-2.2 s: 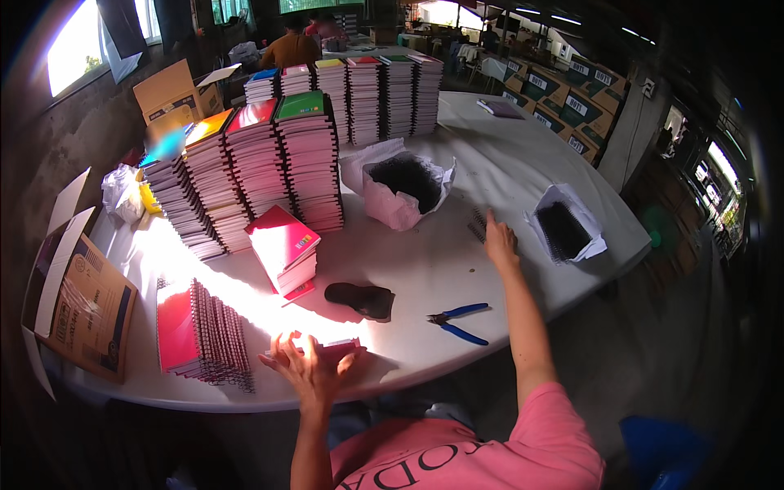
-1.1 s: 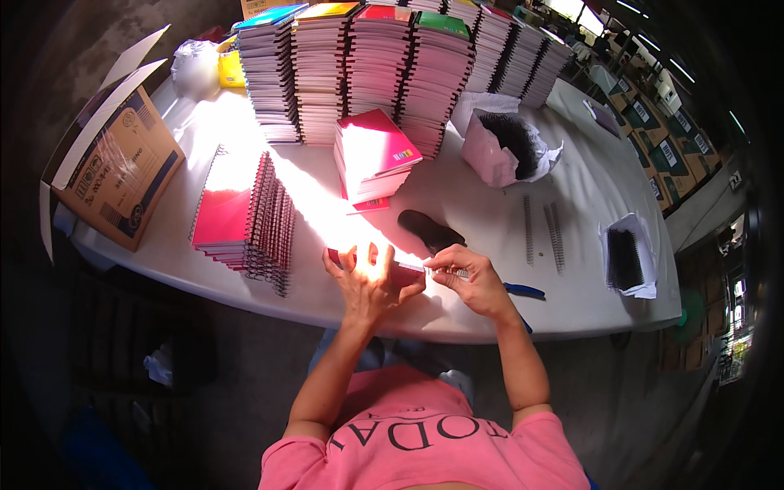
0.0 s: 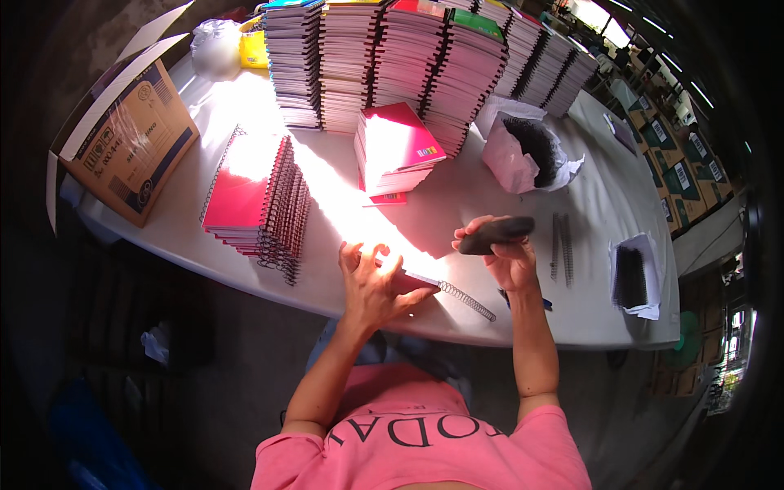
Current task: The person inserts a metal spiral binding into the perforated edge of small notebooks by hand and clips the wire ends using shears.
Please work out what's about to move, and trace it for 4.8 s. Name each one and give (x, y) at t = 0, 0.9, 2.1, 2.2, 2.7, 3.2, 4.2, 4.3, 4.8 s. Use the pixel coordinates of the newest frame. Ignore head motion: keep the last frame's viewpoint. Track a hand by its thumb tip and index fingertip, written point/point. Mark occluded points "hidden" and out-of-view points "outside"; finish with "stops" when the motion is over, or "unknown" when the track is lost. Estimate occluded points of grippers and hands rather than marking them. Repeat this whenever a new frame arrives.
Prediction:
red notebook: (404, 282) (396, 282) (397, 270) (403, 268) (426, 244) (424, 234) (381, 228) (309, 188) (240, 178)
black rubber pad: (496, 234) (429, 259) (418, 231) (467, 214) (489, 230) stops
blue-handled wire cutters: (527, 303) (527, 303) (527, 303) (527, 303) (515, 307) (452, 292) (522, 296) stops
metal spiral coil: (463, 299) (444, 292) (411, 270) (415, 264) (433, 239) (430, 233) (369, 191) (280, 162) (212, 186)
left hand: (426, 290)/(400, 259) (395, 283)/(375, 262) (369, 257)/(349, 233) (369, 255)/(354, 234) (407, 258)/(396, 247) (411, 263)/(406, 254) (313, 263)/(296, 245) (243, 244)/(219, 228) (226, 217)/(210, 197)
right hand: (491, 249)/(486, 222) (437, 264)/(424, 247) (434, 230)/(421, 218) (471, 229)/(471, 204) (496, 316)/(512, 291) (430, 306)/(436, 273) (427, 217)/(445, 169) (366, 154)/(380, 110) (334, 123)/(350, 92)

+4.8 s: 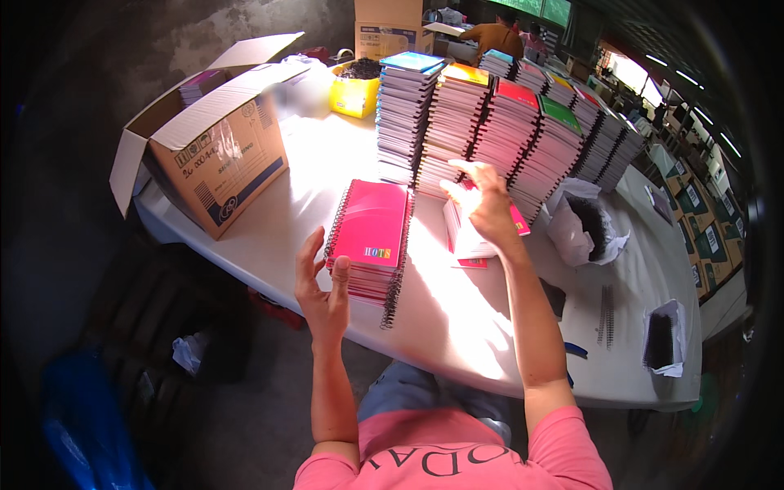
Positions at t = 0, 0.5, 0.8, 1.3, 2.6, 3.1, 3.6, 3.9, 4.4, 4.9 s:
red notebook: (500, 218) (497, 204) (499, 236) (479, 328) (483, 330) (484, 331) stops
black rubber pad: (554, 300) (554, 300) (554, 300) (554, 300) (554, 300) (554, 300) (554, 300) (540, 291) (522, 336) (518, 312)
metal spiral coil: hidden hidden hidden hidden (538, 338) (533, 343) (518, 335) (536, 348) (549, 353) (532, 356)
left hand: (344, 255)/(326, 232) (468, 313)/(458, 282) (487, 250)/(473, 225) (462, 334)/(492, 307) (509, 340)/(489, 318) (492, 342)/(484, 318) (500, 339)/(484, 317) (501, 346)/(483, 322) (493, 345)/(481, 321) (489, 346)/(473, 319)
right hand: (443, 189)/(457, 163) (509, 207)/(518, 203) (519, 251)/(525, 235) (612, 318)/(622, 294) (528, 341)/(522, 334) (529, 339)/(520, 330) (517, 336)/(515, 331) (548, 302)/(547, 283) (522, 328)/(517, 321) (522, 311)/(514, 303)

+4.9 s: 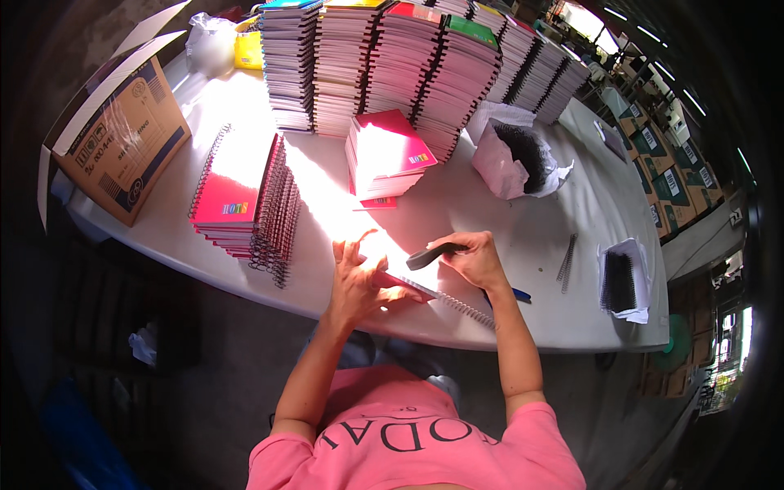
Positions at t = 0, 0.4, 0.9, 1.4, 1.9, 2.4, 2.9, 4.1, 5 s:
red notebook: (399, 285) (403, 281) (407, 282) (412, 289) (404, 272) (409, 258) (411, 253) (224, 172) (236, 177)
black rubber pad: (435, 255) (413, 252) (401, 244) (394, 256) (483, 230) stops
blue-handled wire cutters: (519, 296) (519, 296) (519, 296) (519, 296) (519, 296) (432, 295) (412, 310) hidden (510, 303)
metal spiral coil: (458, 305) (445, 293) (432, 282) (432, 293) (419, 259) (415, 252) (416, 246) hidden (209, 175)
left hand: (408, 295)/(384, 266) (414, 284)/(364, 233) (411, 285)/(366, 244) (412, 290)/(397, 266) (381, 260)/(346, 222) (391, 266)/(347, 234) (391, 266)/(336, 236) (238, 228)/(192, 192) (212, 229)/(191, 198)
right hand: (444, 253)/(431, 245) (422, 258)/(410, 249) (414, 251)/(403, 244) (412, 255)/(396, 245) (488, 308)/(506, 273) (415, 314)/(416, 282) (419, 314)/(406, 289) (192, 199)/(148, 202) (260, 133)/(273, 116)

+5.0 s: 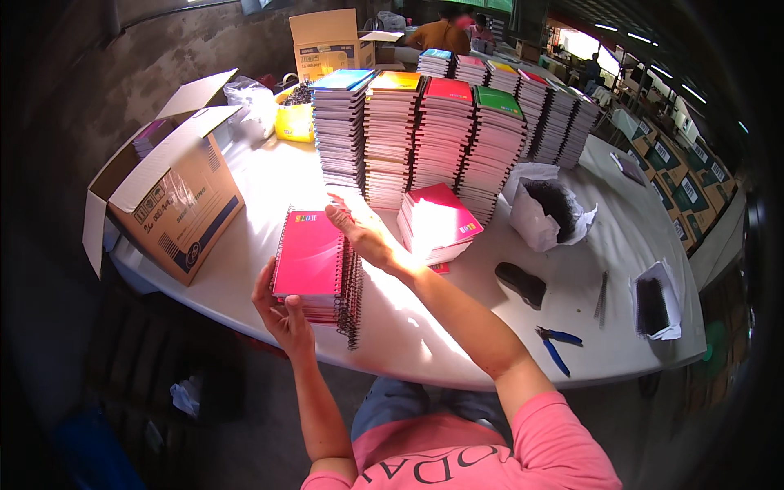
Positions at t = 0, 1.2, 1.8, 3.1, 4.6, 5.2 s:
red notebook: (442, 217) (445, 310) (440, 324) (449, 333) (455, 347) (445, 340)
black rubber pad: (522, 283) (522, 283) (522, 283) (511, 278) (479, 322) (482, 345)
metal spiral coil: (601, 298) hidden hidden (507, 341) (483, 360) (505, 359)
left hand: (291, 299)/(264, 269) (443, 305)/(442, 302) (469, 332)/(448, 309) (473, 337)/(448, 317) (470, 352)/(441, 323) (463, 348)/(443, 317)
right hand: (326, 212)/(332, 195) (593, 278)/(612, 266) (589, 283)/(588, 253) (514, 294)/(514, 272) (495, 319)/(484, 309) (489, 333)/(479, 328)

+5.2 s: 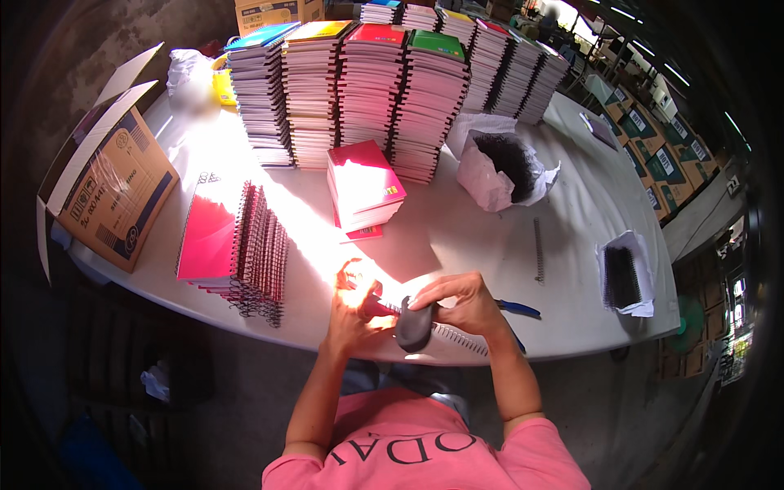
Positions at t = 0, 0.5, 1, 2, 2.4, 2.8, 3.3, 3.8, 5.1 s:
red notebook: (386, 311) (402, 317) (399, 315) (403, 288) (391, 291) (393, 290) (383, 283) (372, 296) (210, 231)
black rubber pad: (415, 323) (383, 304) (378, 284) (459, 249) stops
blue-handled wire cutters: (514, 314) (514, 314) (514, 314) (441, 324) (420, 334) (395, 335) (380, 359) (504, 320) (504, 320)
metal spiral coil: (451, 334) (435, 322) (420, 318) (410, 277) (393, 279) (400, 279) (388, 274) (373, 273) (184, 225)
left hand: (403, 321)/(378, 288) (398, 321)/(374, 285) (395, 310)/(378, 291) (393, 292)/(372, 285) (388, 296)/(370, 291) (380, 302)/(375, 293) (386, 300)/(376, 286) (354, 303)/(329, 287) (152, 376)/(129, 322)
right hand: (428, 307)/(414, 302) (402, 293)/(389, 283) (394, 280)/(383, 271) (433, 331)/(444, 296) (416, 340)/(422, 302) (402, 344)/(398, 310) (401, 347)/(386, 328) (445, 311)/(470, 272) (395, 180)/(407, 183)

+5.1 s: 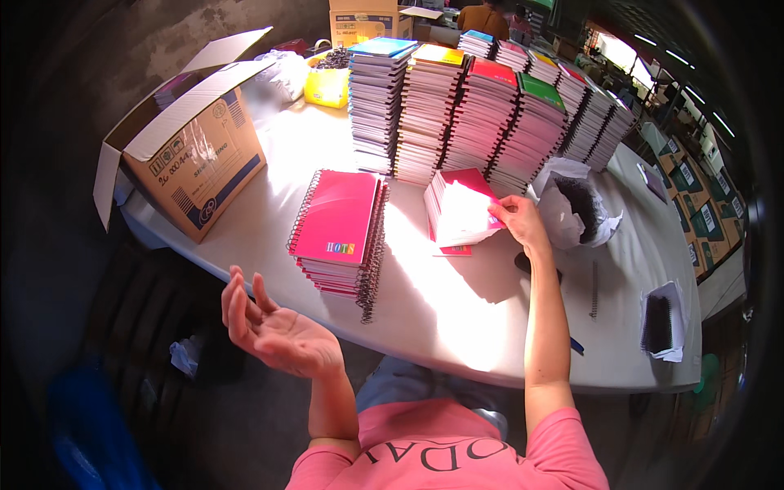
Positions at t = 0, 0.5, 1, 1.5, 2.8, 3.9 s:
red notebook: (472, 202) (458, 257) (468, 314) (470, 311) (470, 316) (468, 321)
black rubber pad: (523, 262) (523, 262) (523, 262) (523, 262) (530, 267) (507, 306)
metal spiral coil: (594, 289) (594, 289) (558, 301) (512, 314) (524, 326) (514, 335)
left hand: (250, 349)/(229, 287) (445, 266)/(443, 260) (489, 327)/(472, 295) (493, 324)/(473, 292) (484, 325)/(464, 299) (468, 323)/(451, 295)
right hand: (487, 206)/(495, 210) (511, 289)/(514, 275) (560, 291)/(556, 270) (512, 318)/(500, 309) (542, 277)/(540, 256) (495, 308)/(491, 296)

